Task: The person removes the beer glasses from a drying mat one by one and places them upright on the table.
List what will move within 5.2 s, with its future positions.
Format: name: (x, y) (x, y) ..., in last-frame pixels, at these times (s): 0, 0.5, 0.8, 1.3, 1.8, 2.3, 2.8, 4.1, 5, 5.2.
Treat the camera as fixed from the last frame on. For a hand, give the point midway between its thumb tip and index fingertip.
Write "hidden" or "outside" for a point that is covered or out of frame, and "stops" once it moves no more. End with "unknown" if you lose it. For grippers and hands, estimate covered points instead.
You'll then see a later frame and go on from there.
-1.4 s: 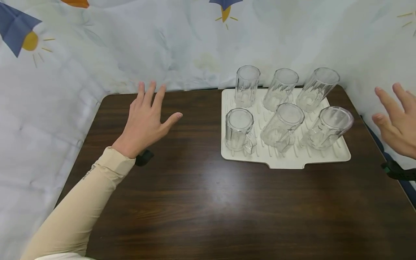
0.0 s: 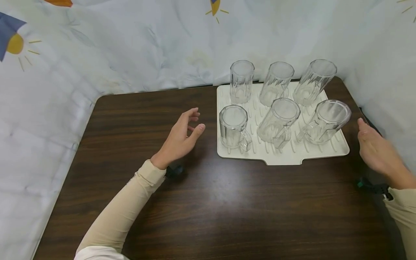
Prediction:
clear glass beer mug: (233, 126) (233, 126) (233, 126) (233, 126) (233, 126) (233, 126) (233, 126) (236, 123) (233, 123) (229, 118)
left hand: (195, 116) (207, 125) (211, 133) (220, 144) (230, 148) (239, 149) (244, 149) (235, 146) (215, 143) (213, 139)
right hand: (359, 124) (343, 135) (337, 137) (332, 139) unknown

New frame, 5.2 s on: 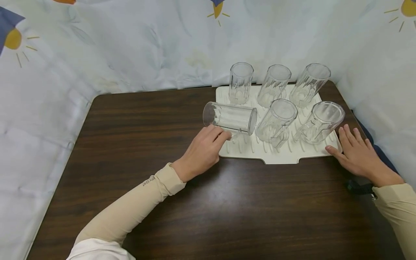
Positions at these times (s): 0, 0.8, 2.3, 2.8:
clear glass beer mug: (230, 118) (222, 106) (225, 102) (225, 104)
left hand: (215, 138) (212, 127) stops
right hand: (332, 137) (377, 104) (329, 95) (290, 101)

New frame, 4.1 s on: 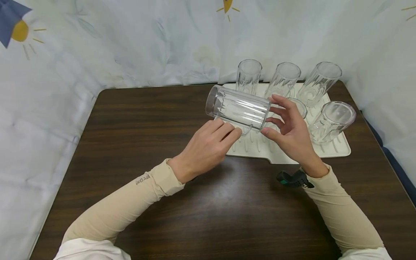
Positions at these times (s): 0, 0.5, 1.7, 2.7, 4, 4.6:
clear glass beer mug: (238, 108) (239, 109) (242, 111) (243, 106) (247, 97) (245, 98)
left hand: (228, 132) (230, 133) (234, 135) (233, 131) (200, 114) (208, 116)

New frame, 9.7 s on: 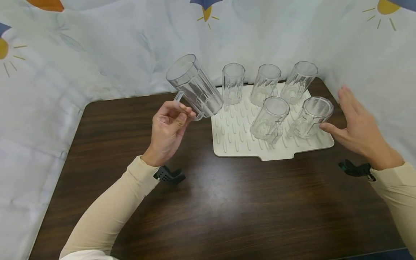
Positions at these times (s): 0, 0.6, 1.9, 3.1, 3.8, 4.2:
left hand: (177, 110) (178, 110) (184, 105) (185, 105) (189, 104) (179, 99)
right hand: (326, 106) (323, 121) (311, 137) unknown

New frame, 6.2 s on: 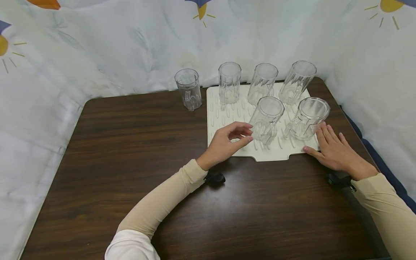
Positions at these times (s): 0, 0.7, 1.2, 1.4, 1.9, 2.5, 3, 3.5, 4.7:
clear glass beer mug: (266, 118) (266, 118) (266, 118) (266, 118) (265, 118) (264, 117) (265, 117) (264, 116) (262, 111)
left hand: (247, 133) (261, 137) (269, 139) (270, 139) (271, 139) (266, 140) (263, 139) (262, 138) (257, 134)

